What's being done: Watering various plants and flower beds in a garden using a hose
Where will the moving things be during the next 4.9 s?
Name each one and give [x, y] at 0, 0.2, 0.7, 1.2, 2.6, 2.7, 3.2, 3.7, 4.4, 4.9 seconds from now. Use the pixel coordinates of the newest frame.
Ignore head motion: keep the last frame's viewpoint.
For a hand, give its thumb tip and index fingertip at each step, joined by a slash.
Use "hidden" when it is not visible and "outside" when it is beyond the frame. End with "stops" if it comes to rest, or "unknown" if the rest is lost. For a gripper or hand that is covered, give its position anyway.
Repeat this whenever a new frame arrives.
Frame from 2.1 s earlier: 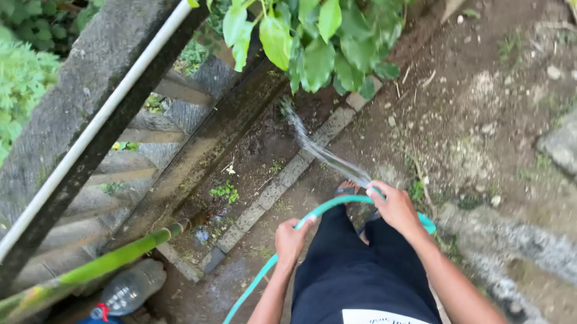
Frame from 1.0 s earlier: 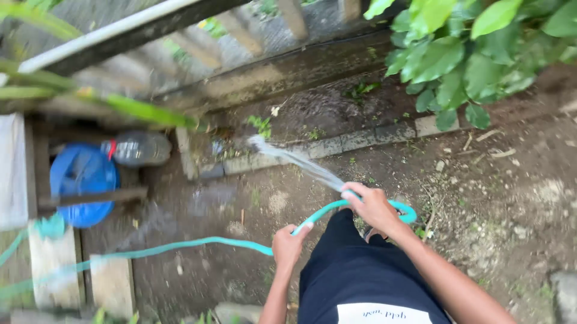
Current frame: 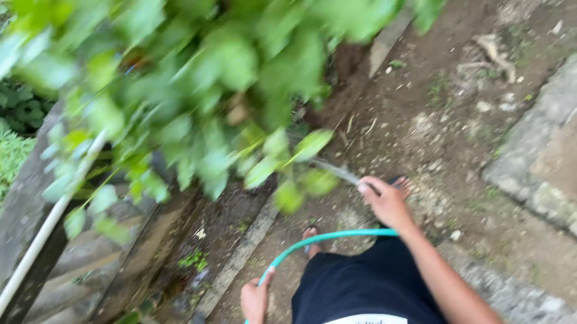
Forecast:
green garden hose: [326, 236] [353, 211] [449, 100] outside outside outside outside outside outside outside
left hand: [272, 270]/[266, 295] [297, 249]/[291, 274] [375, 130]/[369, 152] [427, 21]/[419, 42] outside outside outside outside outside unknown
right hand: [363, 188]/[360, 182] [400, 167]/[393, 157] [545, 55]/[536, 54] outside outside outside outside outside outside outside

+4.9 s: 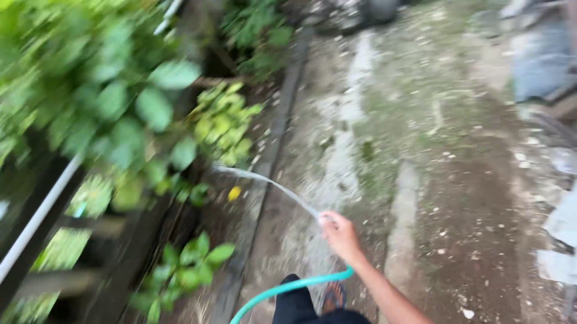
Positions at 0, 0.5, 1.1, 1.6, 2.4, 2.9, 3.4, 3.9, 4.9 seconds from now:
green garden hose: [288, 287] [295, 147] [313, 108] [348, 70] [371, 97] [392, 110] [389, 99] [397, 101] [394, 106]
right hand: [323, 223]/[319, 218] [335, 125]/[331, 123] [339, 60]/[337, 62] [364, 8]/[362, 11] [373, 36]/[370, 38] [379, 56]/[376, 58] [377, 56]/[375, 60] [377, 65]/[373, 71] [375, 63]/[370, 65]

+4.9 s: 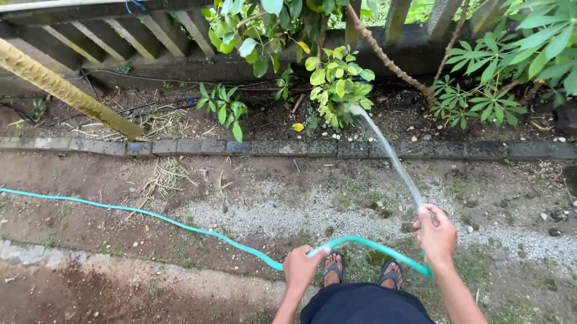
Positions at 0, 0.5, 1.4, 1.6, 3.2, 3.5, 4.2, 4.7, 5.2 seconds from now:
green garden hose: [361, 240] [361, 248] [376, 250] [379, 252] [451, 282] [531, 276] outside outside outside
left hand: [328, 249]/[311, 264] [328, 251]/[316, 266] [336, 253]/[323, 269] [336, 253]/[322, 269] unknown
right hand: [420, 210]/[417, 206] [418, 213]/[414, 205] [433, 222]/[426, 214] [441, 227]/[434, 219] outside outside outside outside outside

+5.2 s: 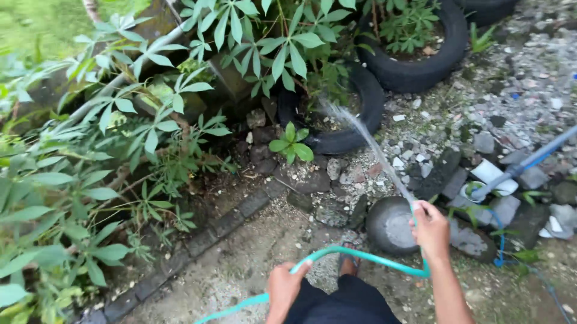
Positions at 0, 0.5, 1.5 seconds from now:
green garden hose: [356, 253] [347, 238] [346, 256]
left hand: [309, 263]/[300, 280] [295, 255]/[287, 273] [299, 262]/[286, 283]

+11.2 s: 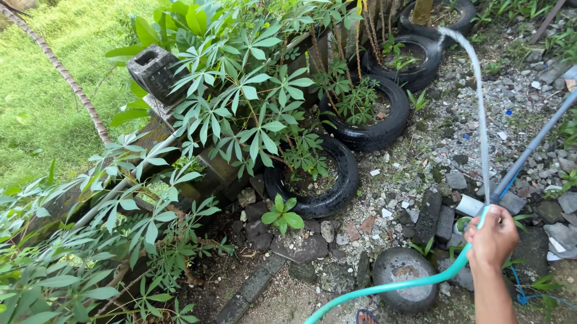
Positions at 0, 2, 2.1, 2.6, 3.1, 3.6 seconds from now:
green garden hose: [379, 289] [365, 317] [363, 317] outside outside outside
right hand: [493, 208]/[486, 210] [420, 233]/[417, 232] [404, 240]/[400, 239] [389, 253]/[386, 242] [369, 252]/[364, 250] [421, 318]/[415, 314]

